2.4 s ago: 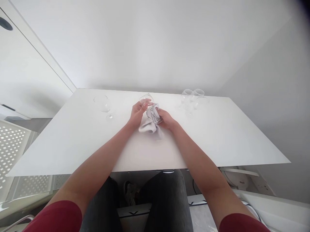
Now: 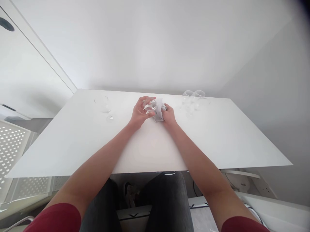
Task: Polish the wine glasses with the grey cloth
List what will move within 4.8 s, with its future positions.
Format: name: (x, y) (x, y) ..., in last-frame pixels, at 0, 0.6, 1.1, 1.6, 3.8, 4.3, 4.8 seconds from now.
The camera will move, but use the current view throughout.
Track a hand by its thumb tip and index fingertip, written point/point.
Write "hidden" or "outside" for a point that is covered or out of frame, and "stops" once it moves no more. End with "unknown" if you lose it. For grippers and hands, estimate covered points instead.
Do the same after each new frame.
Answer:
grey cloth: (159, 110) (151, 117) (146, 123) hidden (146, 107) (149, 114) (154, 111)
clear wine glass: (150, 106) (145, 104) (147, 105) hidden (186, 105) stops
clear wine glass: (104, 106) (104, 106) (104, 106) (104, 106) (148, 86) (145, 101) (140, 102)
left hand: (156, 114)/(151, 100) (151, 106)/(144, 95) (152, 107)/(146, 97) (152, 106)/(150, 102) (145, 106)/(145, 105) (143, 99)/(143, 97) (139, 99)/(140, 95)
right hand: (157, 107)/(160, 109) (151, 115)/(150, 113) (148, 124)/(145, 119) unknown

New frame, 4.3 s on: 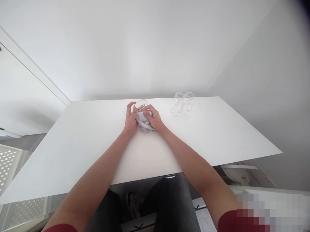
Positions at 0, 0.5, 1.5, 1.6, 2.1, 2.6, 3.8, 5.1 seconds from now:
grey cloth: (144, 121) (149, 116) (139, 118) (140, 116) (143, 112) (143, 114) (155, 111) (151, 110)
clear wine glass: (139, 108) (134, 109) (132, 107) (133, 106) (133, 106) (134, 109) (148, 116) (146, 109)
left hand: (136, 106)/(137, 104) (132, 106)/(133, 102) (132, 107)/(134, 104) (131, 107)/(134, 104) (133, 107)/(134, 104) (139, 109)/(138, 105) (146, 112)/(152, 121) (142, 108)/(147, 119)
right hand: (144, 111)/(145, 113) (154, 106)/(148, 104) (140, 121)/(134, 109) (143, 120)/(136, 108) (147, 114)/(140, 111) (140, 118)/(139, 110) (154, 105)/(153, 108) (151, 105)/(143, 108)

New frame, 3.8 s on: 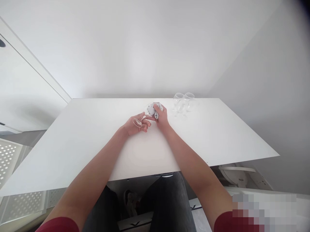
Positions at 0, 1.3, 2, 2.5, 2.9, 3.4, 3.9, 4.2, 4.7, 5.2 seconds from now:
grey cloth: (155, 110) (151, 109) (145, 111) (140, 118) (139, 118) (139, 116) (139, 118) (139, 121) (142, 127) (176, 139)
clear wine glass: (147, 115) (145, 108) (143, 107) (138, 107) (136, 106) (134, 106) (134, 105) (139, 108) (139, 108) (181, 122)
left hand: (146, 111)/(151, 120) (141, 107)/(147, 118) (139, 105)/(143, 116) (134, 104)/(140, 104) (131, 104)/(137, 103) (131, 105)/(136, 102) (134, 106)/(132, 100) (140, 109)/(137, 101) (141, 110)/(137, 102) (133, 104)/(139, 110)
right hand: (154, 104)/(153, 107) (151, 104)/(142, 107) (146, 107)/(143, 111) (139, 114)/(140, 119) (137, 116)/(138, 119) (136, 116)/(138, 117) (136, 120)/(136, 116) (141, 124)/(135, 120) (145, 128)/(138, 120) (182, 142)/(174, 131)

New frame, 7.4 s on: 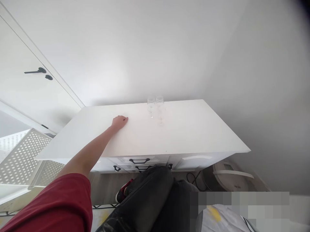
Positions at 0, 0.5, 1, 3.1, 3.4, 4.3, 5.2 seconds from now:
grey cloth: hidden hidden (123, 230) hidden (98, 210) (162, 126) (148, 127)
clear wine glass: (152, 110) (152, 110) hidden hidden hidden (150, 108) (127, 116)
clear wine glass: (161, 117) (161, 117) (161, 117) (161, 117) (161, 117) (162, 115) (148, 119)
clear wine glass: (151, 102) (151, 102) (151, 102) (151, 102) (151, 102) (151, 102) (128, 108)
clear wine glass: (160, 109) (160, 109) (160, 109) (160, 109) (160, 109) (160, 109) (148, 111)
left hand: (127, 118)/(123, 124) (126, 118)/(124, 125) (128, 118)/(128, 118) unknown

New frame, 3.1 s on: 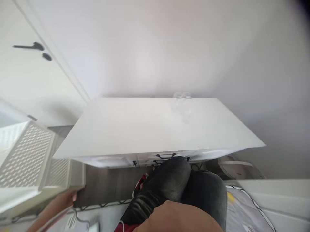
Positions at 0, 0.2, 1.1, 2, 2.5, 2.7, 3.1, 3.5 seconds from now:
grey cloth: hidden (189, 205) (191, 121) (176, 123) (142, 126) (139, 126) (157, 126) (177, 114)
clear wine glass: hidden hidden (177, 104) (156, 111) (126, 105) stops
clear wine glass: (187, 113) (187, 113) (190, 111) (177, 114) (135, 117) (132, 117) stops
clear wine glass: (178, 99) (178, 99) (178, 99) (157, 103) (125, 98) stops
clear wine glass: (186, 104) (186, 104) (186, 104) (175, 108) (138, 111) (136, 111) stops

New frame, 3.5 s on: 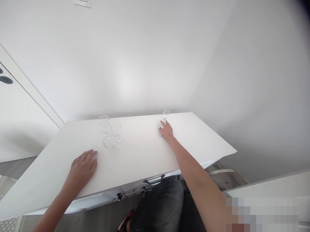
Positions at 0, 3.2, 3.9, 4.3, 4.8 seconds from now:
grey cloth: (161, 131) (176, 138) stops
clear wine glass: (166, 116) (119, 130) stops
right hand: (161, 128)/(161, 121) (179, 135)/(180, 137) (179, 135)/(179, 135) (179, 137)/(179, 134) (177, 138)/(181, 138)

